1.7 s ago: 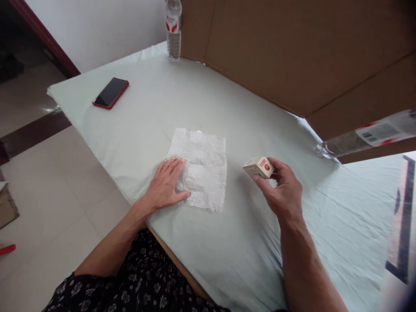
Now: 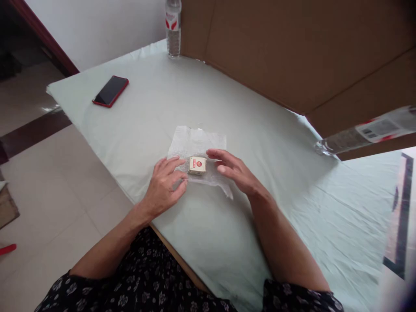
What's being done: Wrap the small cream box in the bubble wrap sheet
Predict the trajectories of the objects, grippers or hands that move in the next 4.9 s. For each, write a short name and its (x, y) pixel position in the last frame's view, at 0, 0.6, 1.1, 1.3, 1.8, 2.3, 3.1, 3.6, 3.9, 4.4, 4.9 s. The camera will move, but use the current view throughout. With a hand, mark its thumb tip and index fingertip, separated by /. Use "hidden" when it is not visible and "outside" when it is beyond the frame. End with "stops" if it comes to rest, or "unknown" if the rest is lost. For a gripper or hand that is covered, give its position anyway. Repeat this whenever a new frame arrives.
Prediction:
small cream box: (197, 166) (199, 164) (199, 172) (199, 172) (195, 175) (195, 176) (195, 177) (201, 174) (202, 175) (203, 176) hidden
bubble wrap sheet: (198, 159) (199, 151) (201, 157) (201, 158) (200, 155) (201, 156) (209, 156) (211, 162) (212, 163) (209, 158) (202, 155)
left hand: (183, 178)/(186, 180) (192, 167)/(189, 164) (195, 167)/(189, 170) (193, 168)/(189, 172) (193, 166)/(190, 169) (172, 168)/(169, 156) (191, 166)/(190, 165) (194, 172)/(198, 173) (197, 173)/(201, 172) (198, 175)/(200, 175) (197, 177)/(201, 157)
right hand: (214, 171)/(206, 153) (210, 162)/(216, 167) (210, 168)/(218, 172) (209, 168)/(218, 172) (199, 180)/(195, 177) (193, 176)/(189, 173) (195, 181)/(191, 173) (230, 178)/(230, 174) (221, 177)/(227, 166) (210, 170)/(220, 149) (202, 175)/(202, 155)

